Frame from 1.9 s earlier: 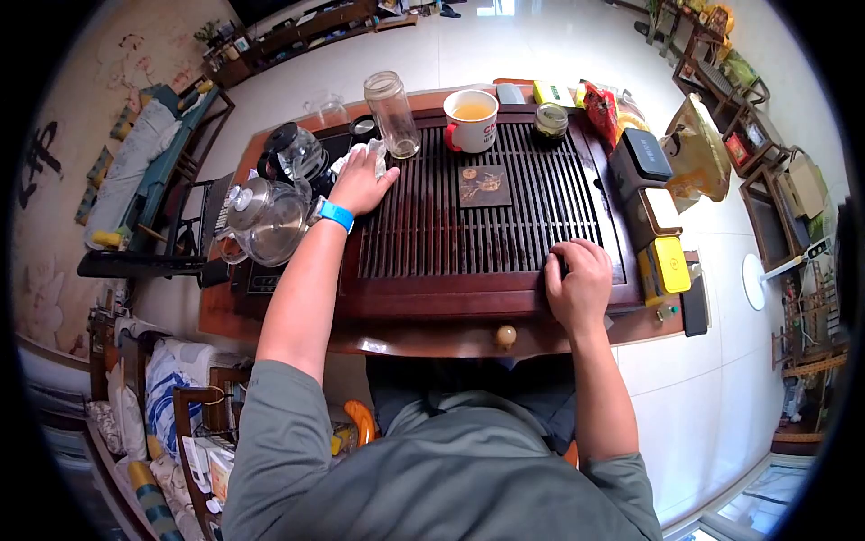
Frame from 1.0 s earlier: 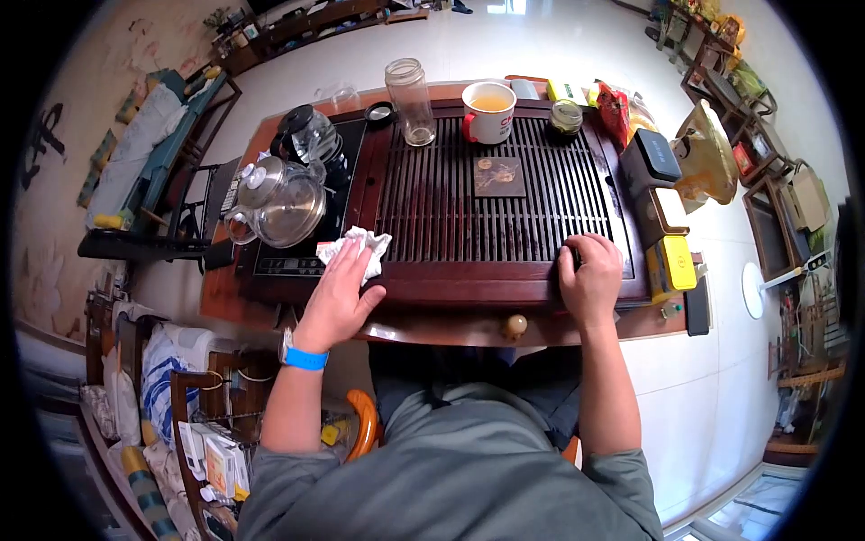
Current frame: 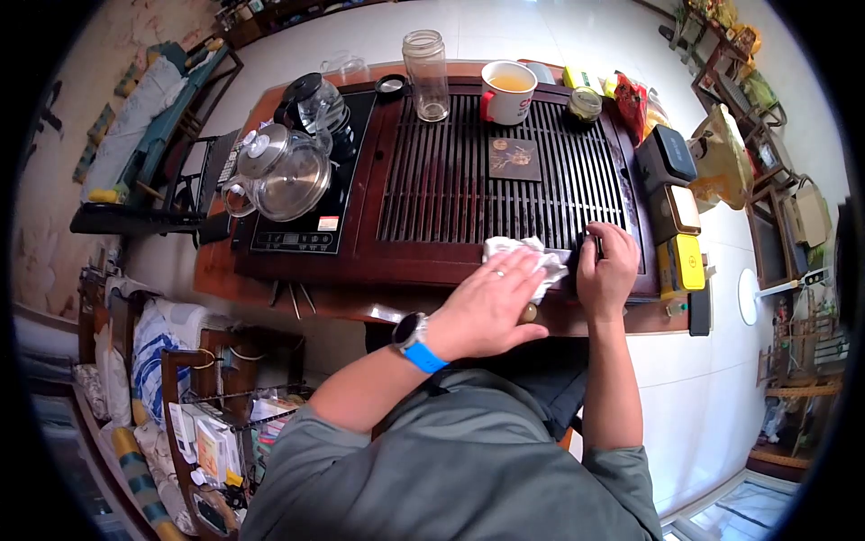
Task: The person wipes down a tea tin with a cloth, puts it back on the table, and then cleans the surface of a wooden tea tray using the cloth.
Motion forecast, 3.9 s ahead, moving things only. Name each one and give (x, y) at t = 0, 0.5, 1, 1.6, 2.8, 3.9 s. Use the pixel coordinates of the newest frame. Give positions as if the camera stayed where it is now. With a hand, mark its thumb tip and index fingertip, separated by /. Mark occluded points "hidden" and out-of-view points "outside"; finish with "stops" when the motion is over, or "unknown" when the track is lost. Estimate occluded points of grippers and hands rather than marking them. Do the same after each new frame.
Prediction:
crumpled white cloth: (528, 261) (475, 257) (379, 246) (472, 244) (340, 264) (242, 232)
left hand: (544, 333)/(542, 269) (500, 324)/(489, 261) (411, 296)/(386, 246) (498, 296)/(485, 244) (369, 304)/(350, 263) (248, 247)/(241, 235)

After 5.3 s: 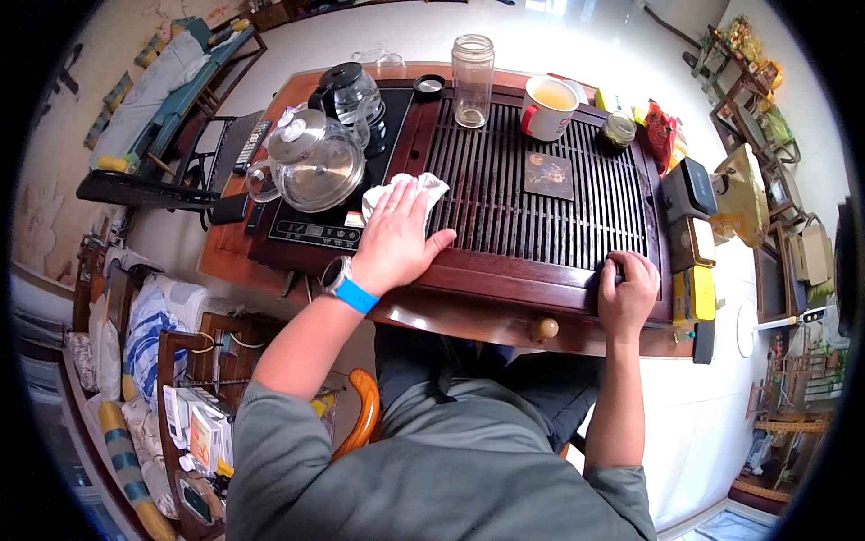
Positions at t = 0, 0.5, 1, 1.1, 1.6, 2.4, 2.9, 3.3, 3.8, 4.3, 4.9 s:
crumpled white cloth: (409, 193) (424, 130) (425, 126) (430, 137) (464, 141) (528, 152) (555, 170) (560, 163) (576, 206) (588, 173) (523, 154)
left hand: (449, 233)/(421, 186) (460, 152)/(439, 122) (454, 151)/(446, 119) (454, 164)/(447, 132) unknown

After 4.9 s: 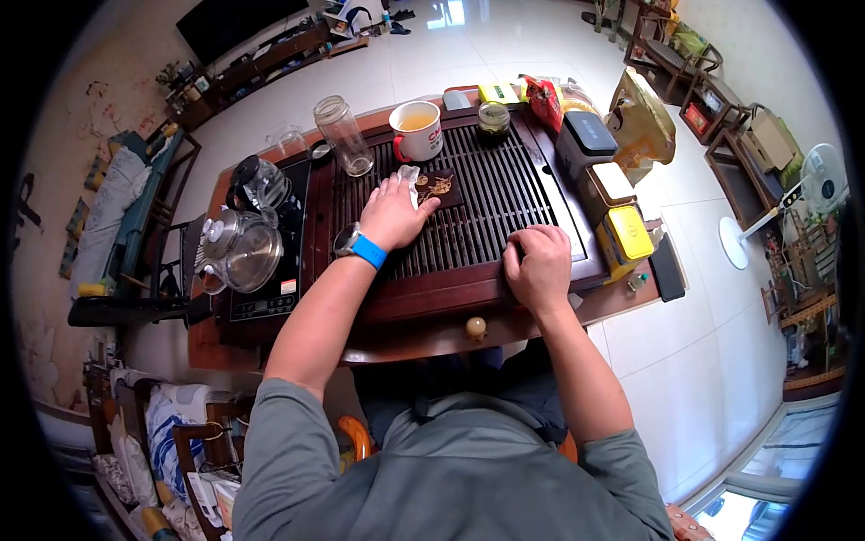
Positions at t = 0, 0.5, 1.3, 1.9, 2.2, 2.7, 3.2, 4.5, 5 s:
crumpled white cloth: (404, 181) (438, 217) (366, 219) (411, 247) (403, 243) (331, 235) (345, 238) (347, 202) (345, 236)
left hand: (433, 200)/(403, 173) (457, 260)/(448, 217) (387, 255)/(361, 208) (436, 296)/(421, 251) (436, 288)/(408, 242) (374, 275)/(332, 236) (388, 271)/(355, 238) (380, 228)/(355, 201) (377, 270)/(355, 237)

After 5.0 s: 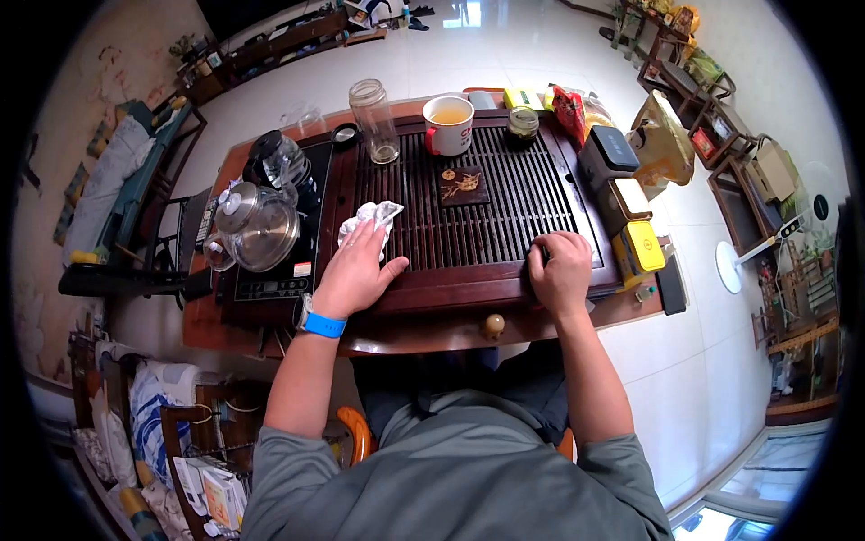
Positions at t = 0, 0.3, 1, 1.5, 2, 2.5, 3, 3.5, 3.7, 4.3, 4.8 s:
crumpled white cloth: (370, 222) (375, 236) (416, 242) (487, 274) (547, 294) (531, 225) (530, 191) (524, 164) (525, 170) (542, 239) (529, 193)
left hand: (402, 259)/(380, 224) (399, 270)/(380, 236) (387, 230)/(403, 214) (487, 290)/(480, 271) (448, 271)/(457, 264) (408, 262)/(399, 253) (414, 265)/(404, 256) stops
right hand: (537, 246)/(539, 243) (538, 246)/(539, 244) (535, 244)/(539, 236) (502, 281)/(500, 274) (578, 266)/(565, 249) (525, 252)/(526, 224) (502, 230)/(507, 195) (495, 189)/(498, 165) (518, 190)/(504, 176) (547, 273)/(528, 252) (506, 232)/(512, 202)

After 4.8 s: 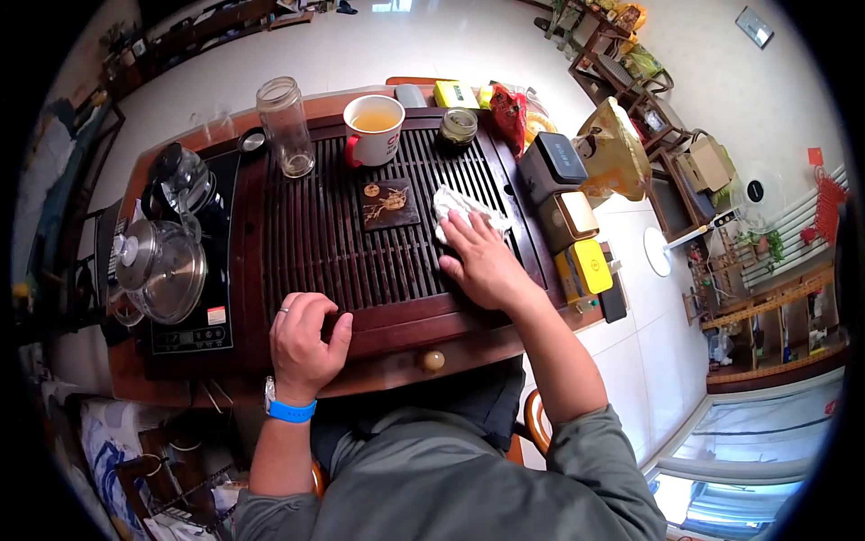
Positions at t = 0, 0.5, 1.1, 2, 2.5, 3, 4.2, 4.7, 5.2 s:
crumpled white cloth: (466, 212) (453, 170) (471, 237) (402, 205) (447, 233) (338, 305) (514, 289) (381, 315) (291, 330)
left hand: (346, 315)/(332, 310) (341, 312)/(330, 311) (346, 316)/(330, 317) (344, 315)/(329, 318) (336, 316)/(325, 320) (309, 330)/(308, 303) (538, 355)/(519, 295) (411, 384)/(381, 316) (314, 399)/(286, 333)
right hand: (441, 259)/(446, 221) (428, 207)/(428, 177) (488, 270)/(457, 248) (375, 247)/(374, 207) (452, 268)/(441, 238) (326, 361)/(302, 327) (483, 340)/(482, 301) (361, 379)/(345, 350) (287, 392)/(272, 369)

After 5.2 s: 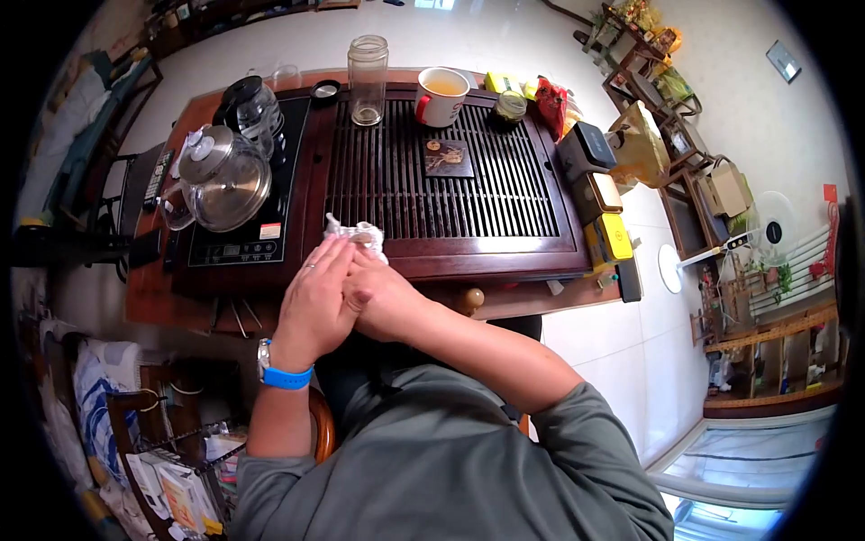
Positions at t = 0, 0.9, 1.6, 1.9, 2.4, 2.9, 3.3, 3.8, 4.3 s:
crumpled white cloth: (355, 239) (348, 248) (466, 236) (281, 207) (332, 250) (370, 255) (453, 255) (360, 258) (320, 242)
left hand: (376, 293)/(349, 243) (346, 285)/(359, 246) (462, 254)/(462, 229) (273, 215)/(274, 190) (355, 294)/(341, 238) (376, 285)/(385, 250) (450, 283)/(469, 251) (359, 281)/(361, 252) (339, 273)/(323, 231)
right hand: (334, 305)/(322, 282) (548, 220)/(547, 213) (548, 221)/(547, 216) stops

